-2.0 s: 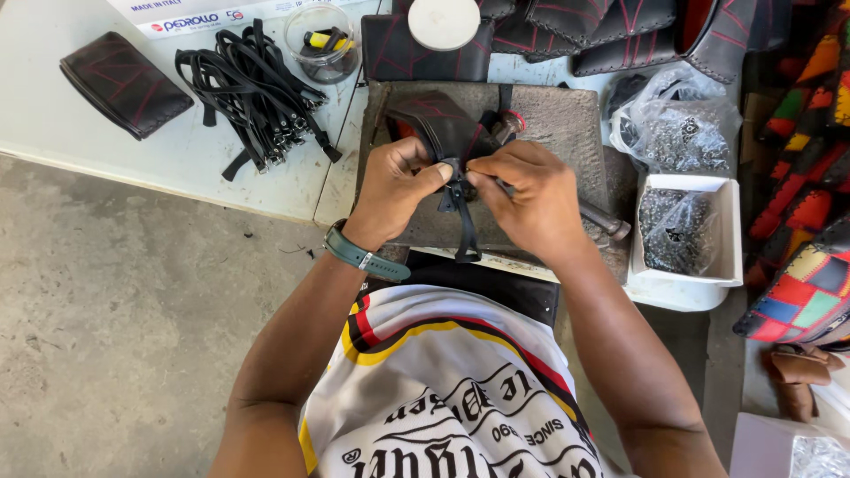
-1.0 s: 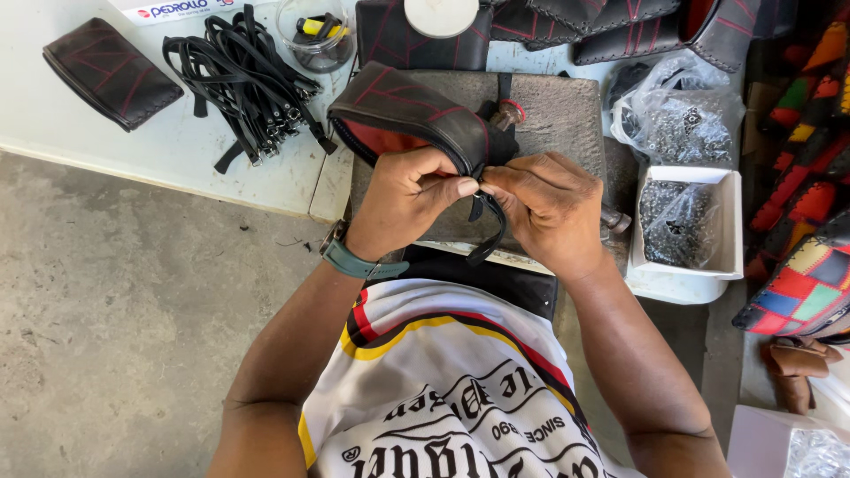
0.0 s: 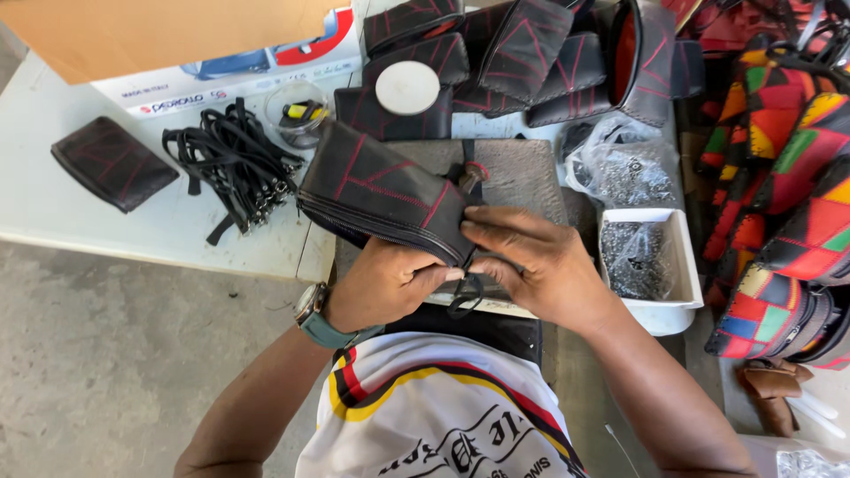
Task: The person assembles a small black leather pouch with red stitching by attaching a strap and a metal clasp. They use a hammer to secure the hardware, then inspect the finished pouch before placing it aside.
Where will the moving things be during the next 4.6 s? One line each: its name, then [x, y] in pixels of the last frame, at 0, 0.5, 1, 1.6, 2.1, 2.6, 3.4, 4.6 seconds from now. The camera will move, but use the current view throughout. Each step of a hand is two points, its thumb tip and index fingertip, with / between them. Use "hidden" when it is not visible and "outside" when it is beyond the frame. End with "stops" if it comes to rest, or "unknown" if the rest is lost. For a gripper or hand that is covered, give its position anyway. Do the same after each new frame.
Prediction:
black leather pouch with red stitching: [382, 190] [394, 214] [389, 226] [426, 194] [418, 180] [403, 191] [402, 196] [398, 201]
black wrist strap with metal clasp: [466, 292] [471, 296] [417, 297] [410, 127] [414, 140] [402, 151] [399, 156] [391, 156]
left hand: [458, 275]/[456, 263] [459, 272]/[448, 270] [405, 251]/[411, 239] [389, 173]/[404, 169] [413, 185]/[417, 169] [410, 192]/[408, 190] [410, 203]/[400, 201] [403, 193]/[398, 197]
right hand: [473, 272]/[467, 226] [471, 267]/[466, 236] [426, 270]/[417, 241] [449, 156]/[456, 145] [421, 150]/[424, 134] [423, 199]/[424, 174] [416, 211]/[415, 191] [414, 196]/[414, 181]

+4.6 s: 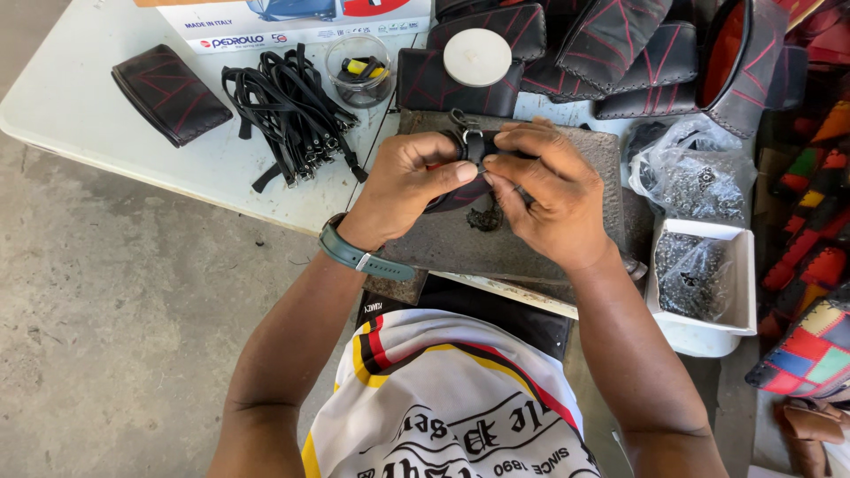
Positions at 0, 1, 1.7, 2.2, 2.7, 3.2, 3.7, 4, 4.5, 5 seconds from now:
black leather pouch with red stitching: [465, 179] [458, 181] [492, 174] [501, 170] [496, 181] [489, 173] [477, 192] [463, 238] [489, 199] [555, 188]
black wrist strap with metal clasp: [466, 130] [457, 130] [468, 138] [470, 139] [471, 139] [474, 140] [534, 145] [515, 196] [472, 137] [493, 164]
left hand: [470, 172]/[462, 175] [459, 177]/[453, 179] [469, 187]/[462, 186] [475, 192]/[462, 192] [472, 204]/[455, 201] [468, 183]/[464, 178] [418, 125]/[430, 122] [411, 171]/[461, 146] [464, 176]/[453, 181] [537, 233]/[520, 227]
right hand: [484, 177]/[490, 161] [474, 189]/[478, 178] [489, 185]/[497, 168] [491, 197]/[503, 178] [490, 202]/[510, 182] [475, 177]/[502, 157] [702, 280]/[709, 289] [684, 289]/[693, 278] [708, 248]/[717, 246] [546, 238]/[560, 228]

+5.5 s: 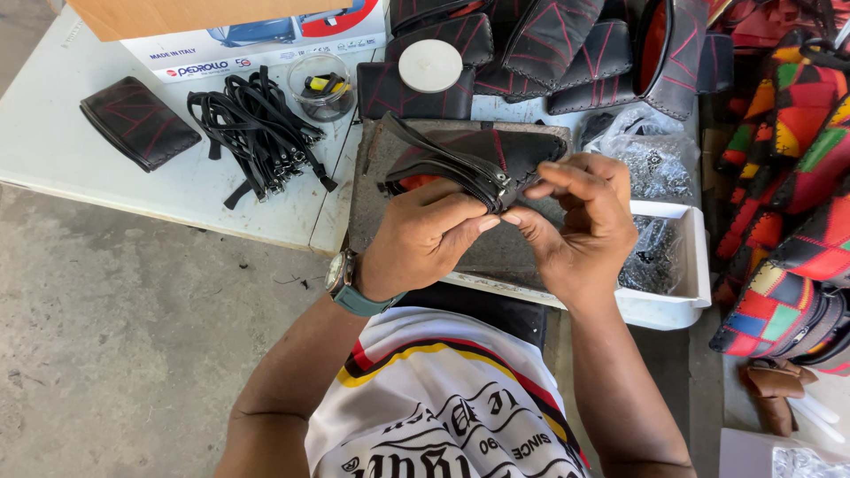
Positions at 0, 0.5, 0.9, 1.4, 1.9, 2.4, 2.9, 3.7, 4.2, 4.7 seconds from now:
black leather pouch with red stitching: [485, 159] [468, 176] [457, 195] [445, 221] [442, 202] [445, 198] [447, 202] [463, 199] [489, 293] [453, 322]
black wrist strap with metal clasp: [436, 150] [442, 143] [471, 177] [491, 191] [580, 157] [582, 154] [578, 165] [555, 161] [513, 229] [474, 240]
left hand: [491, 221]/[492, 206] [496, 219]/[483, 208] [464, 214]/[446, 202] [453, 209]/[444, 197] [475, 180]/[470, 169] [449, 193]/[459, 170] [449, 198]/[460, 179] [461, 185]/[471, 170] [454, 277]/[457, 250] [362, 226]/[366, 210]
right hand: [510, 222]/[546, 181] [501, 207]/[514, 179] [477, 223]/[486, 192] [486, 211]/[467, 186] [650, 150]/[644, 150] [733, 127]/[664, 138] [659, 154]/[667, 144] [599, 222]/[649, 176] [524, 333]/[551, 285] [497, 347]/[523, 299]

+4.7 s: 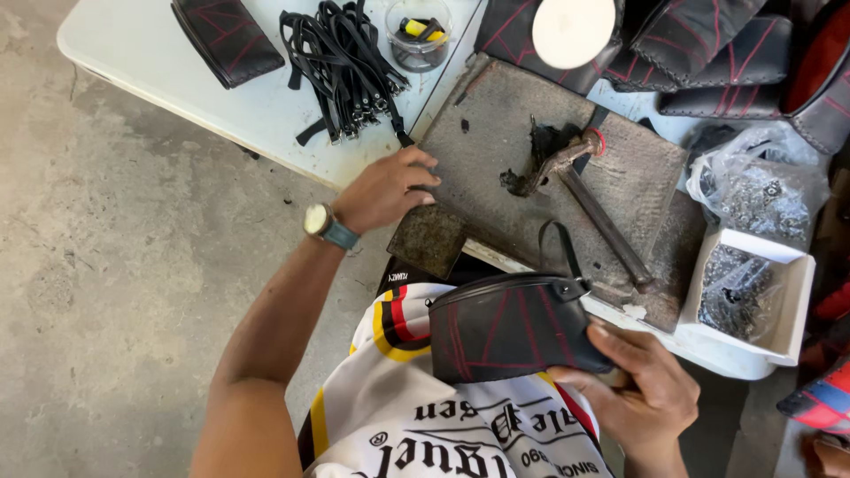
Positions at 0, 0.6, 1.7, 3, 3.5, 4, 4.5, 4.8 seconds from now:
black leather pouch with red stitching: [515, 328] [442, 316] [417, 280] [403, 270] stops
black wrist strap with metal clasp: [560, 247] [539, 243] [520, 271] [516, 282] stops
metal hammer with red-rimmed head: [591, 206] [591, 206] [591, 206] [573, 181] [698, 173] [642, 189] [600, 201] [594, 211]
metal rivet setter rod: hidden hidden [396, 84] [444, 256] [438, 255] [446, 253] [441, 253] [437, 249]
left hand: [433, 200]/[439, 183] [432, 17]/[425, 8] [407, 105]/[407, 89] [443, 270]/[443, 247] [439, 269]/[436, 248] [441, 269]/[440, 251] [442, 267]/[439, 248] [442, 264]/[435, 243]
right hand: [559, 366]/[603, 325] [474, 357]/[503, 317] [448, 319]/[467, 291] [577, 222]/[591, 196] [616, 217]/[633, 222] outside [610, 238]/[620, 206] [603, 238]/[608, 200]

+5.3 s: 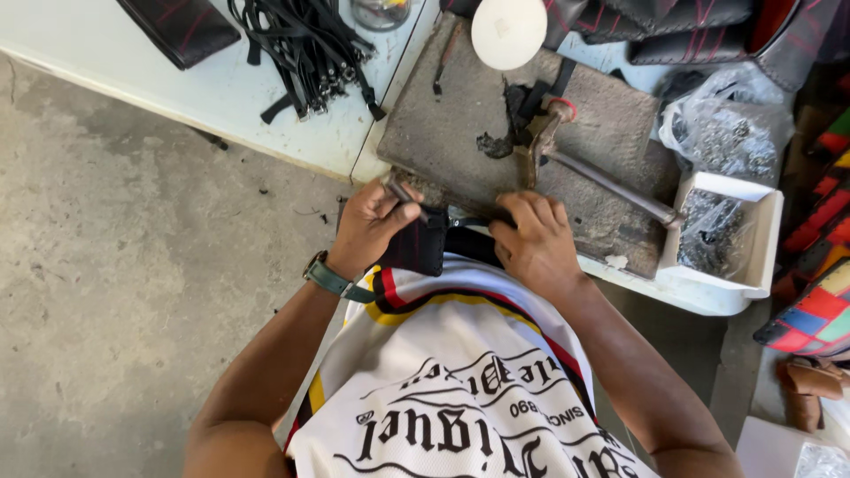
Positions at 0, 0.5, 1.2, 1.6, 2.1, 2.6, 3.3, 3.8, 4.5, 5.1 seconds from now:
black leather pouch with red stitching: [405, 242] [399, 237] [396, 238] [383, 251] [409, 253] [416, 251] [393, 236] [407, 240] stops
black wrist strap with metal clasp: [475, 223] [457, 217] [480, 217] [432, 203] [373, 185] [380, 182] [377, 221] [336, 243] [329, 234] [328, 234]
metal hammer with red-rimmed head: [584, 173] [584, 173] [584, 173] [584, 173] [584, 173] [584, 173] [584, 173] [584, 173] [571, 158] [780, 90]
metal rivet setter rod: [402, 197] [400, 215] [400, 229] [370, 220] [409, 225] [408, 235] [279, 194] [418, 207] [433, 215] [436, 214]
left hand: [415, 209]/[413, 196] [411, 234]/[417, 203] [406, 244]/[409, 218] [408, 247]/[414, 223] [413, 241]/[413, 227] [408, 248]/[411, 228] [303, 207]/[293, 194] [430, 223]/[423, 208] [430, 232]/[432, 207] [432, 232]/[434, 211]
right hand: [496, 242]/[490, 223] [472, 241]/[470, 222] [516, 218]/[511, 201] [412, 239]/[396, 199] [425, 281]/[444, 242] [423, 277]/[438, 247] [403, 278]/[405, 251] [406, 277]/[408, 252] [578, 171]/[593, 157] [678, 169]/[705, 129]

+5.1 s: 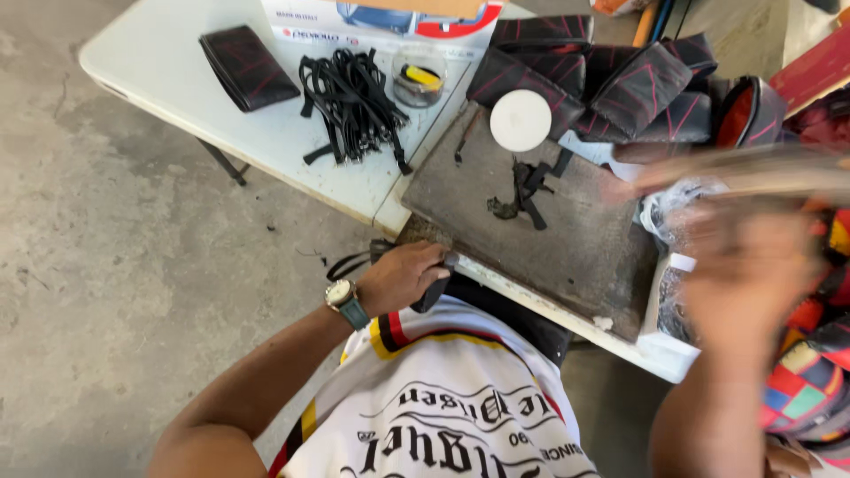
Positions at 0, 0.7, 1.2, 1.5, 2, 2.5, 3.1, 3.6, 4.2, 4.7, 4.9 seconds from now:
black leather pouch with red stitching: [418, 279] [423, 278] [425, 283] [428, 271] [558, 229] [471, 145] [437, 141] [443, 145] [530, 144] [688, 129] [735, 154]
black wrist strap with metal clasp: [351, 264] [355, 260] [357, 258] [355, 255] [617, 191] [495, 89] [595, 107] [580, 110] [677, 146] [775, 184] [818, 261]
metal hammer with red-rimmed head: [737, 186] [587, 221] [611, 249] stops
metal rivet setter rod: [450, 259] [435, 248] [419, 236] [428, 224] hidden hidden hidden hidden hidden [498, 185] [498, 185]
black leather pouch with red stitching: [248, 68] [248, 68] [248, 68] [248, 68] [248, 68] [248, 68] [248, 68] [248, 68] [248, 68] [223, 57] [329, 2]
left hand: [445, 274]/[449, 256] [439, 264]/[436, 252] [428, 245]/[421, 238] [439, 234]/[427, 227] [497, 175]/[501, 175] [428, 148]/[428, 105] [384, 144]/[387, 97] [366, 117]/[394, 98] [306, 82]/[289, 78] [246, 68]/[232, 74] [349, 56]/[335, 69]
right hand: [662, 239]/[682, 210] [601, 254]/[607, 227] [507, 291]/[502, 274] [429, 318]/[407, 300] [604, 286]/[630, 266] [529, 196]/[557, 152] [593, 96]/[569, 93] [613, 94]/[567, 91] [570, 155]/[575, 119] [713, 172]/[743, 155] [756, 203]/[803, 186]

